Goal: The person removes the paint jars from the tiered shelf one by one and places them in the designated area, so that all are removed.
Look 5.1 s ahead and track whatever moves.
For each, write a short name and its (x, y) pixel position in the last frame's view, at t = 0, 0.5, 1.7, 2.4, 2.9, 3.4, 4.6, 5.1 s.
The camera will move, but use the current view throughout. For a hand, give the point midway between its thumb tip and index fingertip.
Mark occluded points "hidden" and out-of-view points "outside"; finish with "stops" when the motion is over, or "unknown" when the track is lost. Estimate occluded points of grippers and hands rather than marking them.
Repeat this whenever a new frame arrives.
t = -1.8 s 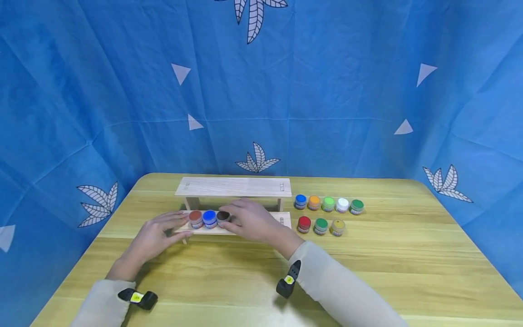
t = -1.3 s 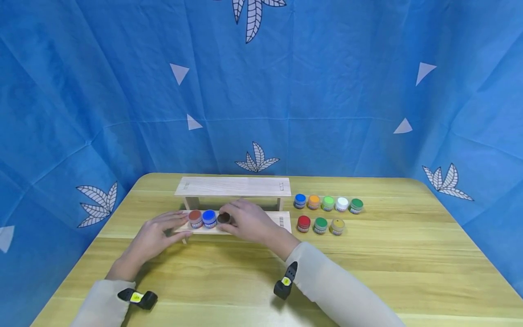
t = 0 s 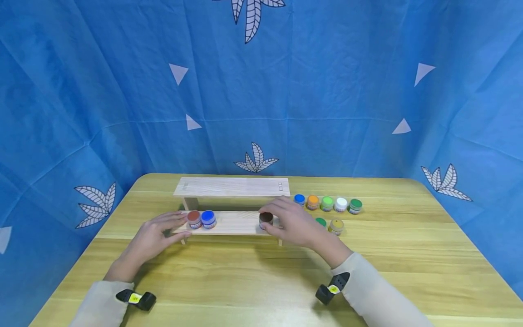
dark brown lid paint jar: (266, 220) (289, 218) (348, 219) (354, 226) stops
right hand: (263, 220) (286, 218) (342, 218) (350, 224) (349, 223) (333, 223) (264, 218) (239, 214)

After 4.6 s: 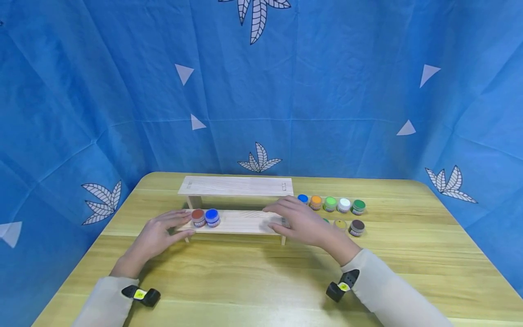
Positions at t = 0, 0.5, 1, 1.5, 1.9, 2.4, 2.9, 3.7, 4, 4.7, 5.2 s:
dark blue lid paint jar: (212, 217) (212, 217) (212, 217) (212, 217) (212, 219) (220, 219) (234, 220) (264, 220) (280, 220) (316, 219) (340, 219)
right hand: (267, 217) (243, 213) (221, 212) (210, 213) (211, 217) (218, 217) (232, 218) (261, 218) (278, 218) (312, 216) (335, 216)

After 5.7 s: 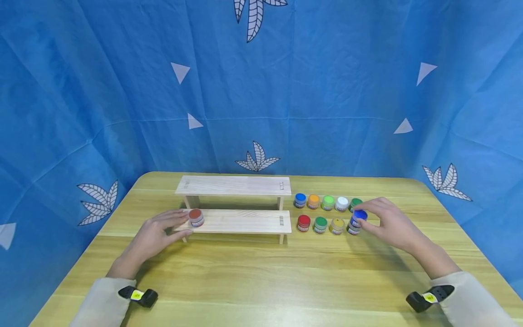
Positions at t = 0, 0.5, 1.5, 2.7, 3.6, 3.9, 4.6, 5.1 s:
dark blue lid paint jar: (359, 218) (372, 220) (372, 225) stops
right hand: (355, 215) (368, 217) (368, 220) (318, 224) (266, 221) (247, 219) (213, 216) (197, 217)

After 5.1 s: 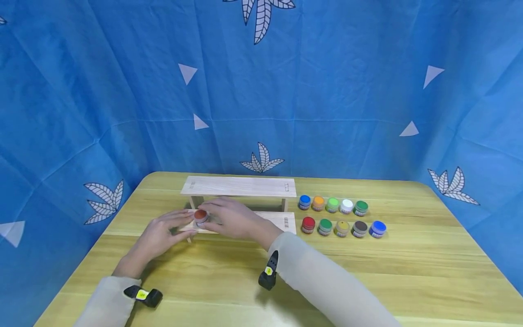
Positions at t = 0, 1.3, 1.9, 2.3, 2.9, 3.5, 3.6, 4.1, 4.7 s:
reddish brown lid paint jar: (201, 217) (218, 221) (239, 221) (256, 221) (294, 218) (326, 218) (332, 218) (365, 217) (389, 219)
right hand: (203, 217) (217, 220) (238, 220) (256, 220) (291, 216) (323, 215) (329, 215) (363, 214) (387, 216)

